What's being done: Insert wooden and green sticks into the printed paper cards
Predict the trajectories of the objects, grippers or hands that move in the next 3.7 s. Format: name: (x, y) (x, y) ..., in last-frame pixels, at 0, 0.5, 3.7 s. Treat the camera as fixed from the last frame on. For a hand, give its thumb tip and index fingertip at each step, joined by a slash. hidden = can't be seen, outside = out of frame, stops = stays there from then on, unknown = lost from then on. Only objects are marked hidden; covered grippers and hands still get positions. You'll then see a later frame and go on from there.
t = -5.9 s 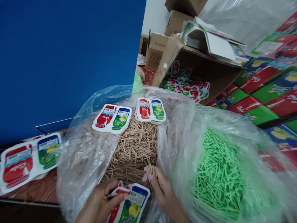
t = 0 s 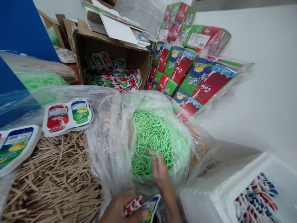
Cola and Sprite printed card: (143, 209) (146, 195) (87, 217)
bunch of green sticks: (154, 154) (148, 161) (128, 183)
left hand: (145, 209)/(144, 213) (150, 186)/(150, 191) (86, 219)/(98, 200)
right hand: (151, 156)/(147, 152) (150, 150)/(146, 149) (123, 186)/(117, 186)

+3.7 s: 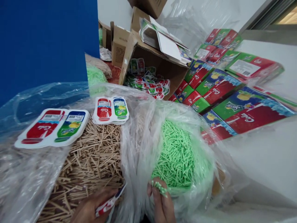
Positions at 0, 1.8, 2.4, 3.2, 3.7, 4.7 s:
Cola and Sprite printed card: (110, 203) (120, 199) (104, 205) (98, 210) (96, 190) (108, 110)
bunch of green sticks: (159, 187) (135, 175) (121, 199) hidden hidden hidden
left hand: (110, 205)/(120, 192) (121, 196)/(121, 203) (115, 199)/(120, 190) (105, 206)/(108, 196) (86, 187)/(96, 177) (104, 97)/(102, 94)
right hand: (156, 188)/(147, 186) (133, 173)/(126, 178) (129, 199)/(126, 176) (116, 206)/(109, 198) (121, 175)/(113, 171) (116, 101)/(120, 99)

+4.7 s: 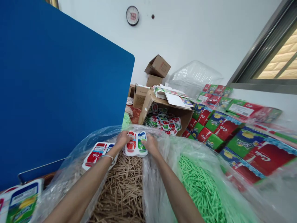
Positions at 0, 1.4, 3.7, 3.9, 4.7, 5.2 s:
Cola and Sprite printed card: (100, 154) (105, 167) outside outside hidden hidden
bunch of wooden sticks: hidden hidden hidden (133, 211) (134, 218) outside
left hand: (134, 134)/(132, 131) (99, 152)/(98, 157) outside outside unknown
right hand: (142, 137)/(143, 135) (142, 204)/(141, 184) outside (132, 205)/(127, 211) outside outside

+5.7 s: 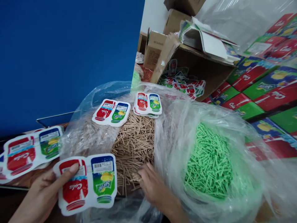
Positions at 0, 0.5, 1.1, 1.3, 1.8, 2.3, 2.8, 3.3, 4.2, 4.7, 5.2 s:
Cola and Sprite printed card: (87, 183) (102, 182) (119, 174) (122, 172) (122, 170) (123, 167) (127, 179) (137, 191) (139, 194) (138, 190) (139, 188)
bunch of wooden sticks: (138, 178) (145, 180) (154, 176) (154, 175) (156, 173) (158, 174) (160, 173) (155, 156) (151, 164) (149, 163) (152, 169)
left hand: (83, 168)/(78, 166) (99, 166)/(95, 167) (121, 162)/(113, 165) (123, 160)/(114, 164) (124, 159)/(115, 161) (126, 163)/(117, 157) (128, 164)/(123, 167) (139, 179)/(139, 173) (140, 183)/(140, 182) (141, 177)/(139, 180) (140, 180)/(140, 184)
right hand: (142, 177)/(136, 179) (147, 180)/(140, 180) (154, 176)/(148, 174) (154, 174)/(149, 173) (155, 173)/(150, 171) (157, 174)/(151, 172) (159, 172)/(153, 171) (156, 151)/(150, 155) (149, 160)/(136, 165) (145, 160)/(136, 161) (143, 170)/(135, 164)

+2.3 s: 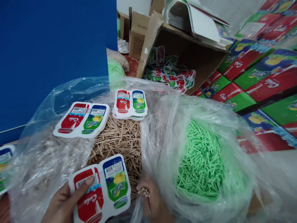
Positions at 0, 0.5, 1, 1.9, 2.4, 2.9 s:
Cola and Sprite printed card: (101, 190) (107, 204) (119, 219) outside (119, 220) (122, 215)
bunch of wooden sticks: (144, 191) (148, 189) (136, 180) (132, 187) (130, 186) (136, 190)
left hand: (103, 186)/(94, 176) (107, 185)/(104, 186) (121, 202)/(122, 193) (122, 207)/(122, 206) (122, 202)/(121, 204) (123, 204)/(124, 207)
right hand: (144, 192)/(136, 191) (145, 188)/(139, 188) (136, 172)/(130, 177) (128, 183)/(115, 189) (124, 186)/(115, 184) (124, 194)/(117, 184)

